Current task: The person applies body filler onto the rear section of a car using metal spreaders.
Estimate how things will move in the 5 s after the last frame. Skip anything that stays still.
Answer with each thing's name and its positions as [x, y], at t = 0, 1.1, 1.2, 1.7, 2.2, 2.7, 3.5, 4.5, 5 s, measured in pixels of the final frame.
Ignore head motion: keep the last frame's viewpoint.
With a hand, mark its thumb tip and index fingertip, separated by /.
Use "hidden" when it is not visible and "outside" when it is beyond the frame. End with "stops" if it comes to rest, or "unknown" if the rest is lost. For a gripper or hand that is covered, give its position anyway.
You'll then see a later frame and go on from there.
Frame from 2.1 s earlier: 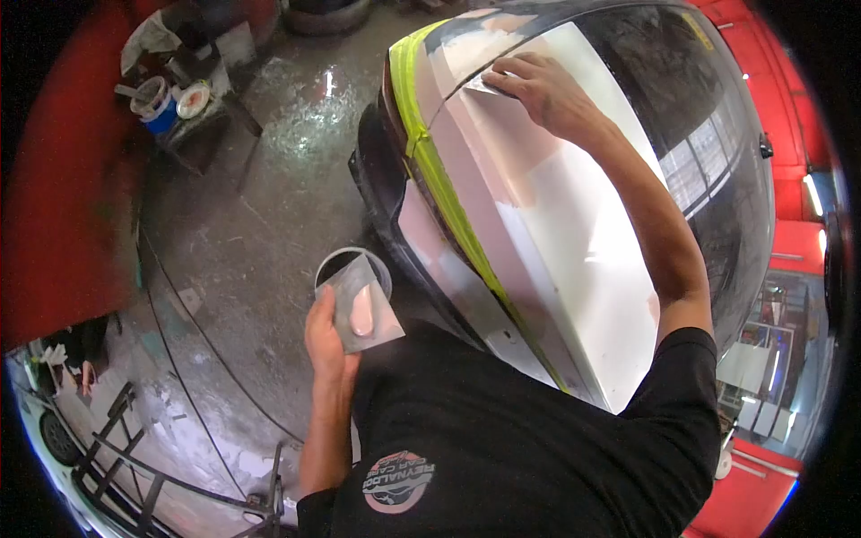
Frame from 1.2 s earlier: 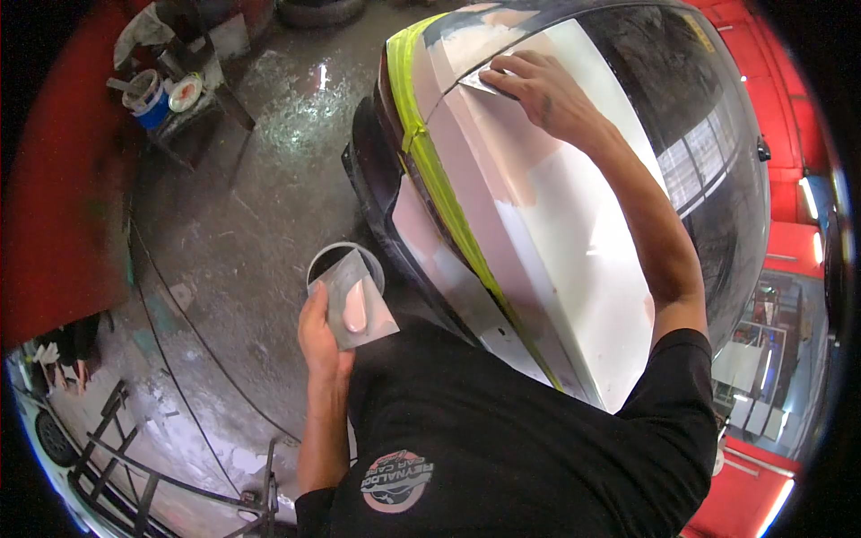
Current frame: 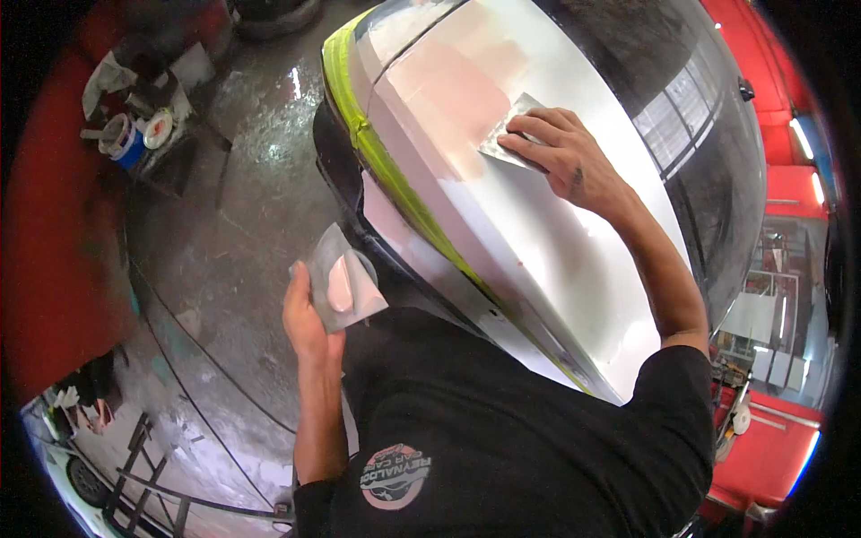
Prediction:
metal spreader with pink filler: [343, 280] [342, 238] [355, 251] [340, 289] [330, 290] [335, 290] [349, 275] [340, 289] [350, 277]
metal spreader: [515, 134] [475, 68] [460, 43] [439, 36] [437, 32] [443, 40] [541, 115] [459, 18] [527, 76]
left hand: [297, 266]/[318, 254] [273, 234]/[300, 215] [298, 242]/[321, 228] [297, 283]/[317, 268] [288, 285]/[305, 270] [291, 283]/[309, 270] [305, 265]/[323, 253] [295, 284]/[314, 270] [306, 266]/[325, 254]
right hand: [532, 154]/[508, 139] [510, 71]/[478, 62] [490, 47]/[460, 39] [467, 35]/[439, 30] [467, 33]/[438, 28] [475, 43]/[445, 37] [562, 130]/[536, 120] [487, 21]/[458, 13] [553, 95]/[521, 78]

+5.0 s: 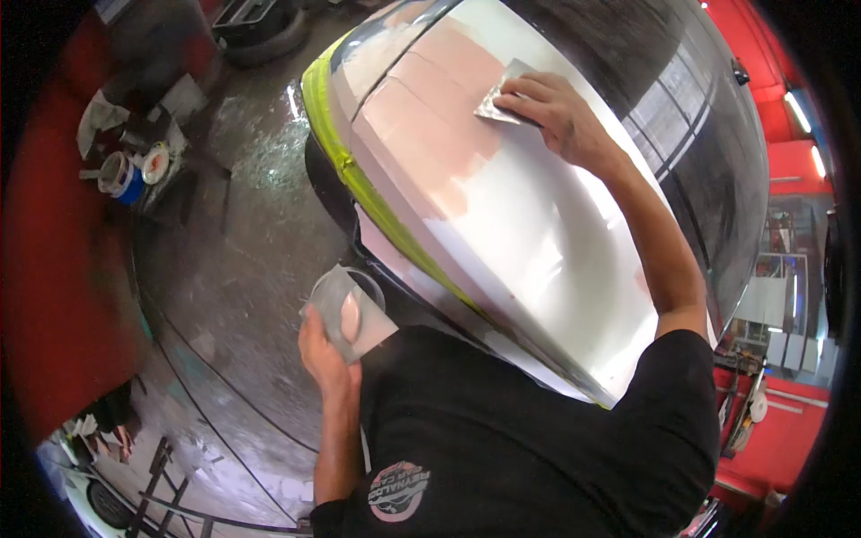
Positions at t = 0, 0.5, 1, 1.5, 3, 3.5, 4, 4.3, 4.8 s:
metal spreader with pink filler: [348, 315] [347, 273] [342, 280] [345, 307] [342, 322] [340, 324] [343, 325] [351, 327] [354, 316]
metal spreader: [509, 95] [481, 196] [396, 287] [404, 109] [377, 100] [378, 106] [407, 121] [429, 145] [480, 194]
left hand: [305, 308]/[323, 293] [287, 275]/[312, 254] [292, 278]/[321, 252] [293, 305]/[322, 283] [298, 320]/[323, 307] [296, 320]/[322, 307] [298, 322]/[323, 309] [305, 322]/[331, 309] [306, 312]/[330, 293]
right hand: [538, 113]/[502, 100] [506, 217]/[481, 210] [425, 325]/[385, 324] [436, 112]/[396, 111] [414, 97]/[376, 98] [415, 100]/[374, 103] [441, 129]/[396, 125] [460, 158]/[419, 149] [500, 217]/[468, 203]

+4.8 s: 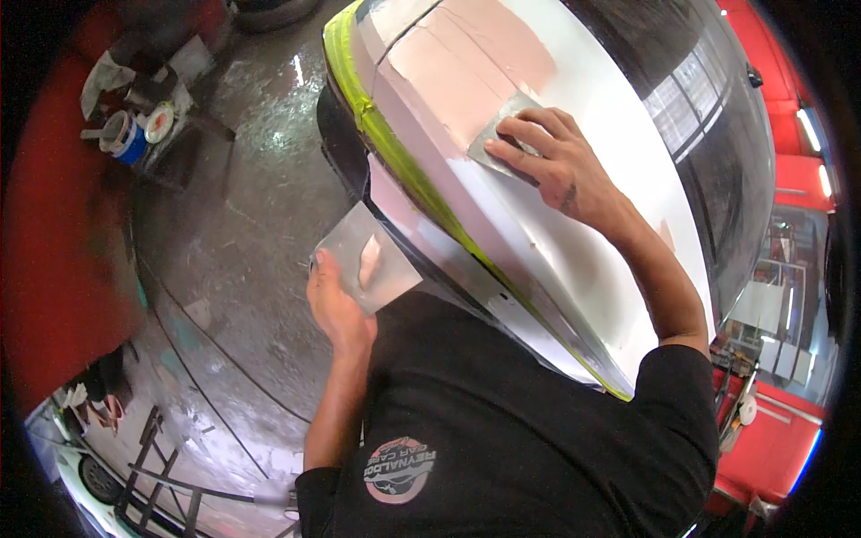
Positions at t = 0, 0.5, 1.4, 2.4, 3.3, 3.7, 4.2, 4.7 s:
metal spreader with pink filler: [366, 260] [382, 208] [312, 231] [340, 229] [337, 235] [337, 236] [338, 235] [347, 237]
metal spreader: [509, 139] [454, 219] [414, 227] [422, 42] [423, 42] [413, 43] [418, 47] [445, 70]
left hand: [316, 252]/[341, 236] [329, 199]/[365, 174] [243, 216]/[288, 198] [290, 222]/[313, 210] [293, 224]/[316, 214] [292, 226]/[316, 217] [294, 225]/[319, 216] [300, 227]/[328, 217]
right hand: [526, 163]/[496, 145] [488, 252]/[446, 236] [447, 276]/[377, 267] [446, 53]/[409, 44] [458, 52]/[416, 43] [441, 49]/[406, 43] [450, 58]/[409, 50] [475, 89]/[437, 72]

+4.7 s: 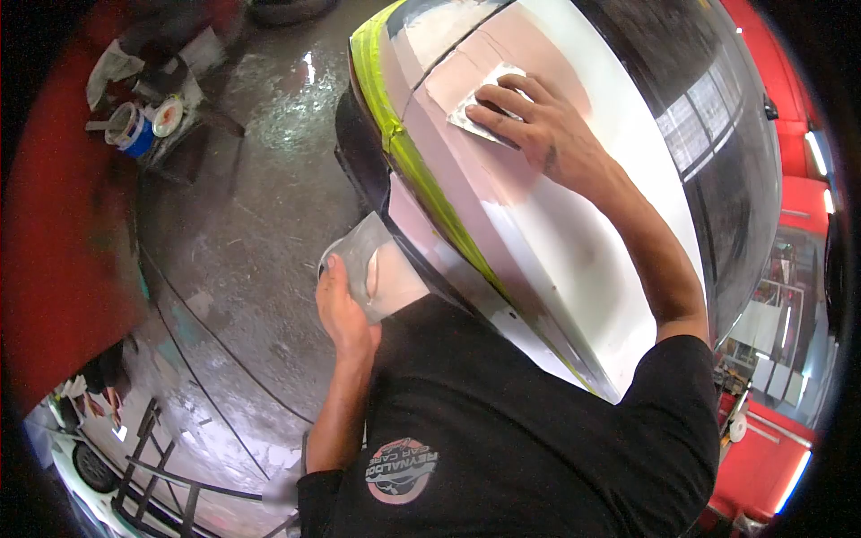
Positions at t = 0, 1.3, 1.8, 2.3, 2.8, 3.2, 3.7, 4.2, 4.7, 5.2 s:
metal spreader with pink filler: [374, 268] [446, 217] [415, 199] [393, 202] [363, 224] [357, 229] [360, 231] [380, 232] [397, 234] [375, 238]
metal spreader: [486, 106] [533, 258] [518, 195] [512, 45] [484, 46] [479, 48] [490, 55] [531, 96] [581, 155] [540, 41]
left hand: [327, 256]/[354, 245] [389, 201]/[434, 177] [361, 173]/[395, 158] [318, 193]/[349, 177] [302, 218]/[329, 203] [298, 225]/[324, 210] [302, 225]/[328, 212] [319, 222]/[346, 214] [337, 218]/[363, 207] [318, 229]/[340, 219]
right hand: [513, 129]/[478, 109] [530, 302]/[511, 274] [540, 241]/[505, 222] [536, 61]/[504, 42] [520, 64]/[479, 45] [508, 61]/[473, 44] [531, 75]/[484, 54] [555, 121]/[525, 95] [591, 185]/[574, 160] [554, 59]/[532, 40]

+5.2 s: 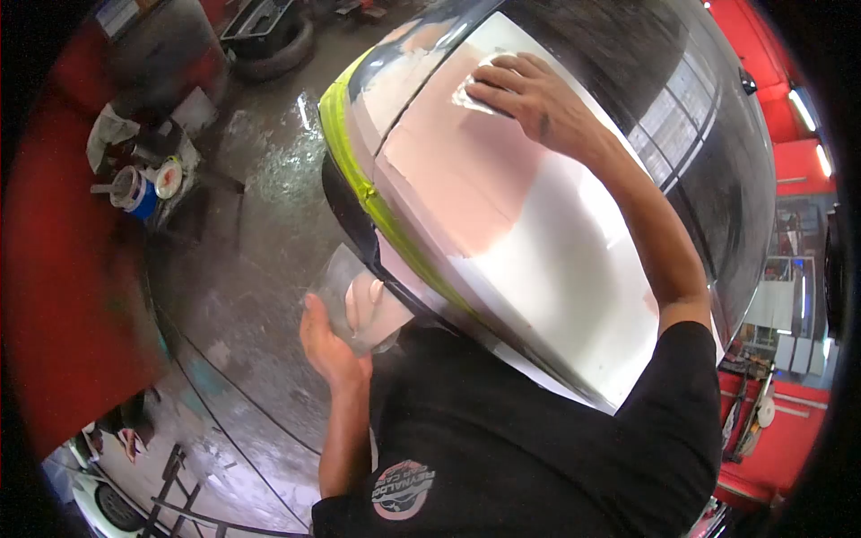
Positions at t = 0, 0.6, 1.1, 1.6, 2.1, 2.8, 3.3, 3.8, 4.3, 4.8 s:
metal spreader with pink filler: [357, 299] [347, 307] [357, 300] [343, 312] [341, 314] [365, 271] [382, 239] [376, 274] [388, 255] [271, 293]
metal spreader: [483, 86] [456, 85] [537, 147] [468, 75] [465, 73] [561, 163] [511, 104] [510, 90] [587, 211] [341, 313]
left hand: [305, 297]/[325, 284] [295, 309]/[315, 294] [304, 297]/[323, 281] [289, 312]/[309, 296] [288, 314]/[306, 297] [304, 267]/[333, 243] [306, 231]/[338, 202] [317, 269]/[344, 248] [327, 238]/[364, 214] [224, 249]/[262, 245]
right hand: [500, 101]/[475, 87] [493, 100]/[450, 89] [560, 164]/[532, 152] [498, 83]/[457, 76] [492, 84]/[457, 76] [580, 185]/[552, 170] [545, 117]/[505, 100] [534, 100]/[507, 86] [606, 230]/[585, 198] [364, 352]/[322, 309]

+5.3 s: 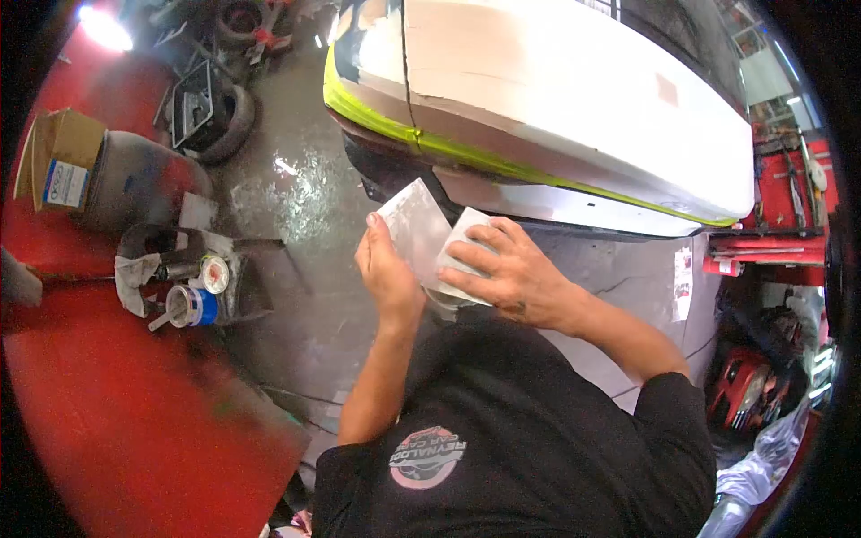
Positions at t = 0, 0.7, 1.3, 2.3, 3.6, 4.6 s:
metal spreader with pink filler: [416, 233] [431, 215] [446, 199] [411, 248] [441, 236] [441, 218]
metal spreader: [467, 258] [530, 189] [529, 55] [523, 148] [500, 31] [421, 23]
left hand: [363, 215]/[392, 207] [372, 206]/[391, 179] [409, 193]/[416, 182] [361, 264]/[371, 232] [407, 223]/[418, 210] [408, 215]/[418, 204]
right hand: [480, 290]/[449, 273] [555, 197]/[521, 180] [577, 29]/[522, 29] [571, 156]/[511, 133] [524, 62]/[498, 43] [445, 35]/[419, 27]

